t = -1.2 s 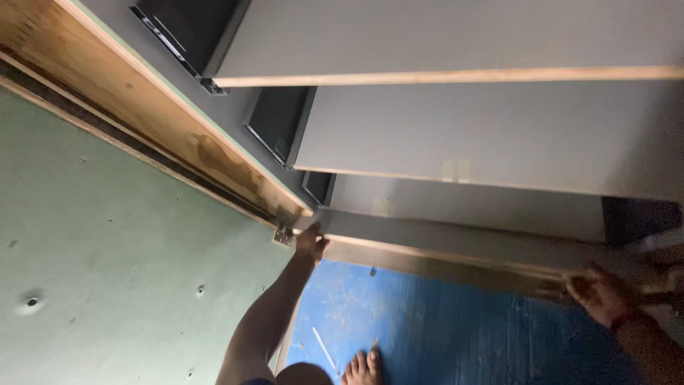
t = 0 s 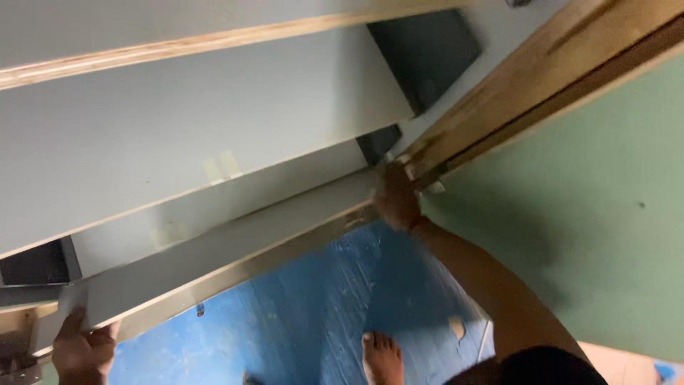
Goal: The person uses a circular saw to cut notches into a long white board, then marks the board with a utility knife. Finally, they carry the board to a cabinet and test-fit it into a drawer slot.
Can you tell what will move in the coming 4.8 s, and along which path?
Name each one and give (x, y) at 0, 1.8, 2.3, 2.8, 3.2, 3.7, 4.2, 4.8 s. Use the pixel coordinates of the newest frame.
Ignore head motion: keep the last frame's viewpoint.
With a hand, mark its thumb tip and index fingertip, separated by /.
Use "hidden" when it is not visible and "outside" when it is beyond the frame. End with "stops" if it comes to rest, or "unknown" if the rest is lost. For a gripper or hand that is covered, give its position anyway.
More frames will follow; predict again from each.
long white notched board: (230, 253) (284, 261) (425, 271) (497, 300) (499, 285) (556, 346) outside (569, 337)
right hand: (379, 184)/(388, 160) (445, 315)/(437, 276) outside/(503, 358) outside/(589, 382) (481, 304)/(481, 297) (524, 357)/(524, 363) outside (492, 357)/(520, 340)

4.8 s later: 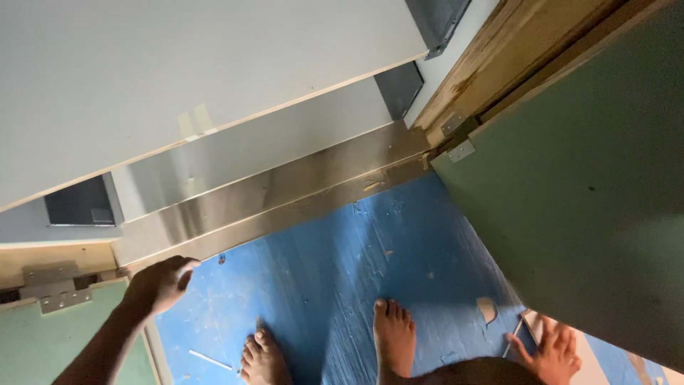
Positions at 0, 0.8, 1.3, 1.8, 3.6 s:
white drawer with dark sides: (256, 148) (256, 148) (262, 155) (266, 158) (281, 242)
left hand: (192, 274)/(198, 265) (185, 223)/(192, 221) (173, 207)/(183, 210) (186, 231)/(180, 204) unknown

